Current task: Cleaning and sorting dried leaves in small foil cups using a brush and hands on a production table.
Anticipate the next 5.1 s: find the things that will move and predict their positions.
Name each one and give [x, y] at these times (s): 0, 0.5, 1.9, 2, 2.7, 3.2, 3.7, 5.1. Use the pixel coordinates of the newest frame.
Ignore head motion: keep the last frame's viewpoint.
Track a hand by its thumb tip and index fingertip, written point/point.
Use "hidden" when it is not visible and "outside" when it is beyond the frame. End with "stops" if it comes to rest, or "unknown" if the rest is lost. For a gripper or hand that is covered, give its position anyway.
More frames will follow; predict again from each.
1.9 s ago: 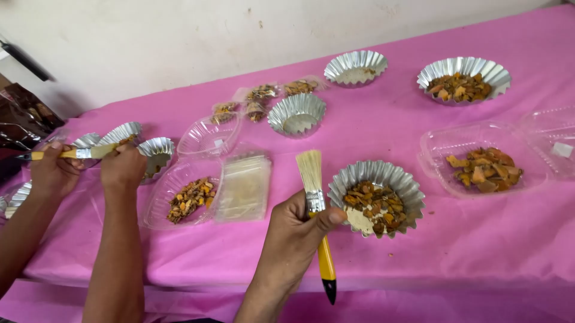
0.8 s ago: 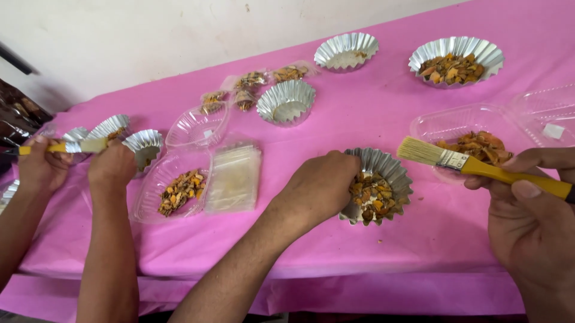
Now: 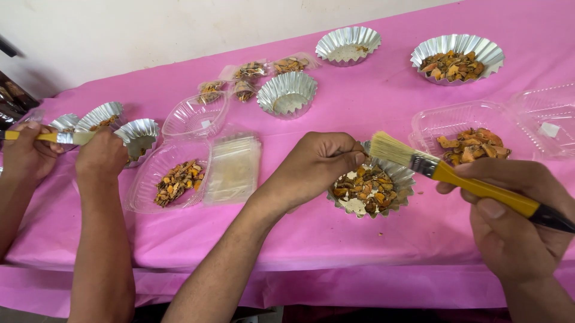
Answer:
yellow-handled paintbrush: [467, 181] [451, 178] [389, 139] [388, 140] [376, 140] [367, 146] [412, 178] [415, 116]
thin brown dried leaf piece: [367, 156] [356, 151] [361, 163] [361, 167] [354, 163] [357, 164] [343, 141] [372, 144]
left hand: [362, 155]/[362, 171] [349, 153]/[356, 155] [352, 163]/[359, 170] [352, 168]/[361, 172] [345, 157]/[346, 168] [352, 163]/[346, 176] [342, 142]/[339, 159] [366, 149]/[365, 165]
right hand: [486, 206]/[479, 171] [451, 183]/[445, 166] [366, 169]/[368, 158] [365, 173]/[372, 165] [375, 173]/[368, 165] [378, 172]/[363, 169] [411, 179]/[403, 167] [383, 140]/[386, 146]

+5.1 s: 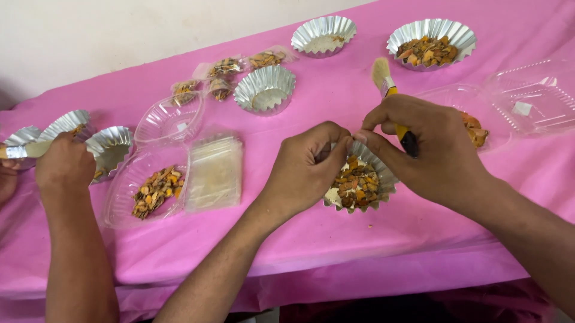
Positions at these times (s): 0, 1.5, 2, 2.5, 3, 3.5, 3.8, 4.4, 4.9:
yellow-handled paintbrush: [395, 105] [445, 171] [400, 186] [429, 176] [407, 190] [363, 133] [359, 136] [430, 147] [424, 177]
small orange dried leaf piece: hidden [343, 159] [335, 143] [340, 145] [331, 146] [338, 145] [340, 157] [332, 137] [328, 136]
left hand: [348, 142]/[348, 159] [335, 154]/[330, 171] [330, 140]/[335, 156] [332, 139]/[332, 157] [323, 143]/[327, 160] [329, 142]/[337, 152] [332, 155]/[338, 160] [329, 141]/[328, 158] [325, 141]/[327, 157]
right hand: [365, 131]/[368, 138] [471, 158]/[432, 150] [426, 175]/[392, 176] [450, 177]/[410, 169] [427, 170]/[393, 175] [347, 154]/[345, 151] [363, 161]/[347, 156] [433, 143]/[424, 133] [423, 168]/[411, 166]

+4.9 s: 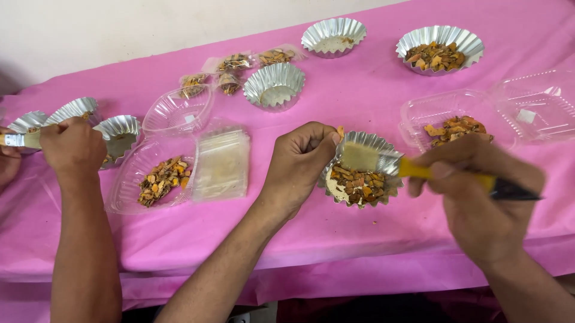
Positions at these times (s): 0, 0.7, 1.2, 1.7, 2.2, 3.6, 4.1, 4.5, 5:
yellow-handled paintbrush: [436, 174] [498, 89] [463, 107] [463, 146] [450, 166] [457, 150] [436, 169] [434, 137] [383, 112]
small orange dried leaf piece: hidden hidden hidden [361, 145] [354, 135] [357, 122] [355, 126] [355, 123] [357, 119]
left hand: [336, 137]/[338, 153] [351, 162]/[345, 167] [342, 169]/[340, 175] [355, 144]/[349, 156] [348, 137]/[347, 144] [354, 122]/[350, 138] [347, 124]/[344, 139] [351, 123]/[343, 139] [350, 118]/[355, 130]
right hand: [435, 166]/[424, 163] [459, 107]/[465, 111] [439, 128]/[441, 124] [448, 142]/[440, 139] [445, 179]/[437, 154] [450, 175]/[451, 151] [441, 180]/[431, 161] [436, 129]/[427, 132] [361, 132]/[359, 113]

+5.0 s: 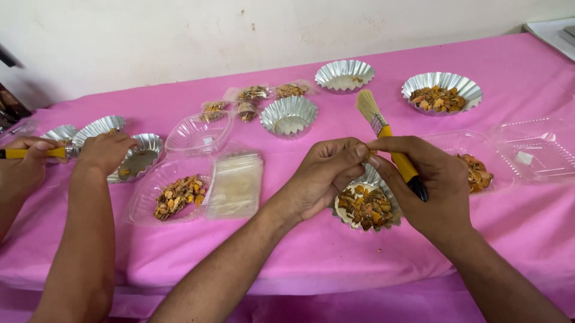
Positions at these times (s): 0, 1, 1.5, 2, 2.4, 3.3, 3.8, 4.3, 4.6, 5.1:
yellow-handled paintbrush: [394, 146] [467, 158] [457, 181] [406, 153] [494, 137] [421, 155] [410, 151] [426, 149] [466, 169] [457, 182]
small orange dried leaf piece: [370, 151] [368, 146] [364, 146] [383, 160] hidden hidden hidden hidden hidden hidden
rounded orange dried leaf piece: hidden hidden hidden hidden hidden [385, 178] [384, 166] [377, 161] [374, 155] [366, 147]
left hand: [364, 150]/[368, 160] [364, 146]/[348, 165] [362, 148]/[371, 151] [378, 163]/[385, 173] [368, 180]/[371, 179] [381, 176]/[380, 182] [375, 166]/[379, 173] [369, 164]/[382, 164] [367, 156]/[380, 154] [363, 150]/[369, 152]
right hand: [374, 162]/[373, 146] [490, 149]/[463, 146] [462, 166]/[445, 169] [391, 161]/[383, 149] [458, 147]/[463, 143] [390, 179]/[394, 162] [383, 176]/[383, 159] [413, 160]/[408, 143] [462, 164]/[452, 153] [449, 175]/[433, 164]

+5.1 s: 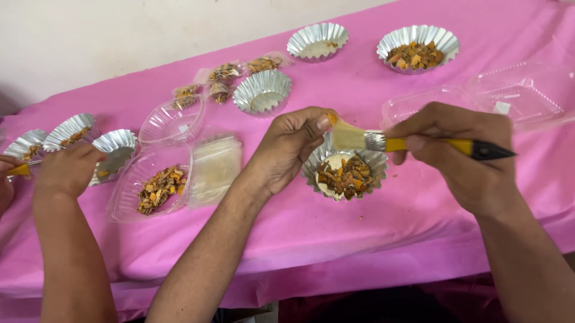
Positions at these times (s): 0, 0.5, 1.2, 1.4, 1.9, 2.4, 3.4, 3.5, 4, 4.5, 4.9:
yellow-handled paintbrush: [420, 144] [419, 150] [359, 125] [360, 120] [403, 137] [401, 147] [464, 96] [457, 99] [444, 112] [385, 166] [376, 169]
left hand: [328, 122]/[336, 122] [329, 124]/[338, 125] [333, 128]/[332, 135] [328, 128]/[331, 137] [325, 118]/[331, 123] [326, 117]/[331, 125] [349, 174]/[346, 191] [351, 180]/[355, 195] [349, 180]/[362, 192] [318, 140]/[320, 141] [313, 141]/[315, 145]
right hand: [412, 137]/[396, 128] [413, 146]/[394, 141] [340, 143]/[334, 117] [338, 139]/[333, 119] [384, 138]/[384, 124] [377, 145]/[371, 138] [447, 92]/[453, 106] [445, 98]/[446, 109] [430, 110]/[430, 119] [381, 174]/[367, 152] [373, 178]/[357, 158]

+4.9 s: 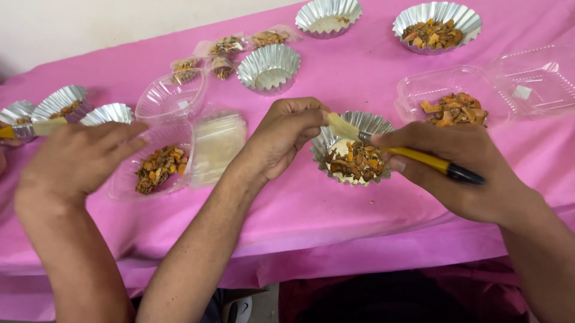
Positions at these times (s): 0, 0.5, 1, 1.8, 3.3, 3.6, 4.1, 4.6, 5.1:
yellow-handled paintbrush: [402, 151] [437, 149] [381, 123] [449, 123] [399, 98] [486, 76] [481, 93] [450, 112] [473, 141]
orange-brown dried leaf piece: [326, 117] [341, 122] [354, 129] [351, 119] [368, 115] hidden hidden hidden hidden
left hand: [328, 120]/[331, 124] [333, 124]/[339, 126] [347, 125]/[352, 131] [345, 114]/[337, 130] [356, 121]/[352, 137] [347, 132]/[343, 146] [341, 158]/[346, 155] [339, 154]/[346, 155] [351, 120]/[347, 131]
right hand: [398, 161]/[382, 139] [420, 159]/[407, 138] [364, 132]/[362, 133] [429, 119]/[441, 98] [381, 112]/[380, 112] [468, 93]/[464, 93] [465, 99]/[454, 98] [432, 121]/[423, 119] [462, 141]/[467, 115]

